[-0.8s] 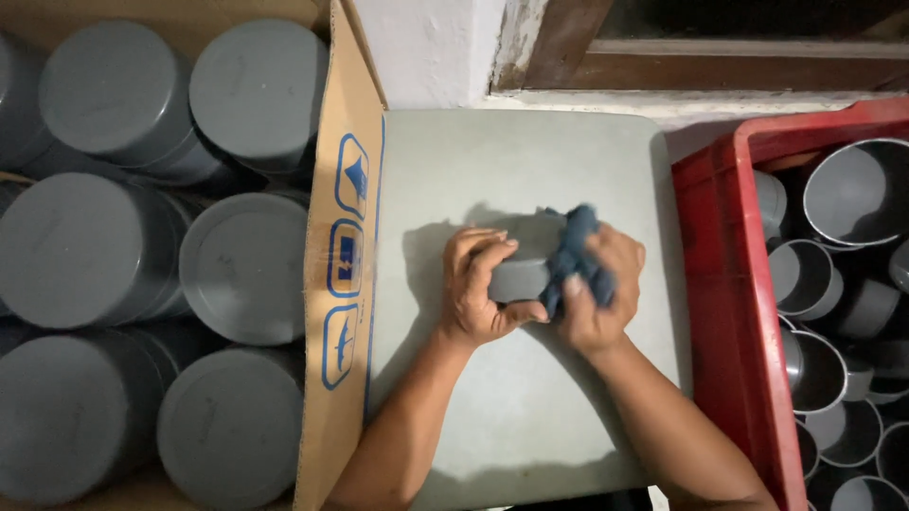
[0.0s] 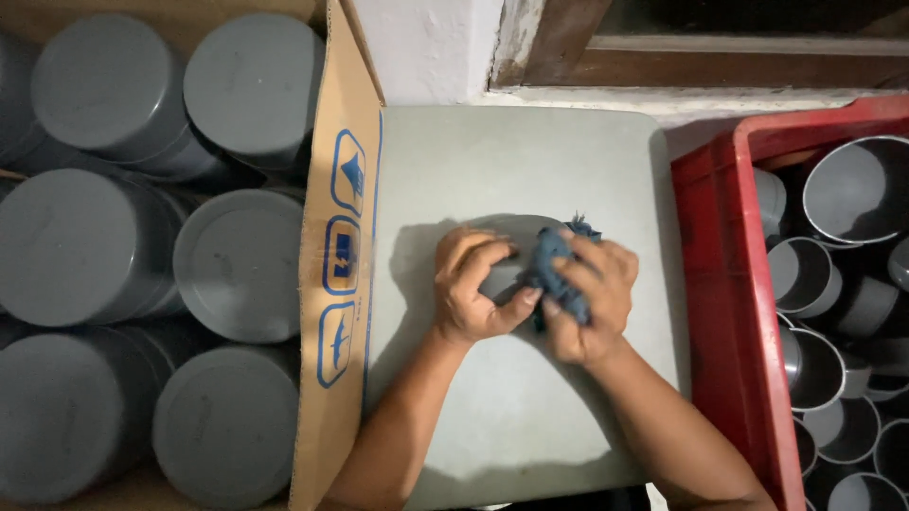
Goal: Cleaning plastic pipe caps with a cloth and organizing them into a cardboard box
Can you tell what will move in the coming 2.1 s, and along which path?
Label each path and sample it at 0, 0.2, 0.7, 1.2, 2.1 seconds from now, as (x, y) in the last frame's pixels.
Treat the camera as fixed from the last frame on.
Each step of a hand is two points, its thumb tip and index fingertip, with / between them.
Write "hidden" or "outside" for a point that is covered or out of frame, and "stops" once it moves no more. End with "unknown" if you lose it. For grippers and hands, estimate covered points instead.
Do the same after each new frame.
gray plastic pipe cap: (517, 258) (524, 257) (517, 266) (524, 267) (527, 279)
dark blue cloth: (560, 270) (591, 236) (567, 263) (582, 242) (573, 264)
left hand: (538, 299)/(513, 253) (545, 305)/(495, 232) (550, 305)/(531, 232) (530, 308)/(506, 246) (544, 316)/(526, 249)
right hand: (543, 303)/(553, 260) (604, 233)/(593, 237) (559, 292)/(570, 252) (588, 247)/(582, 226) (579, 284)/(580, 250)

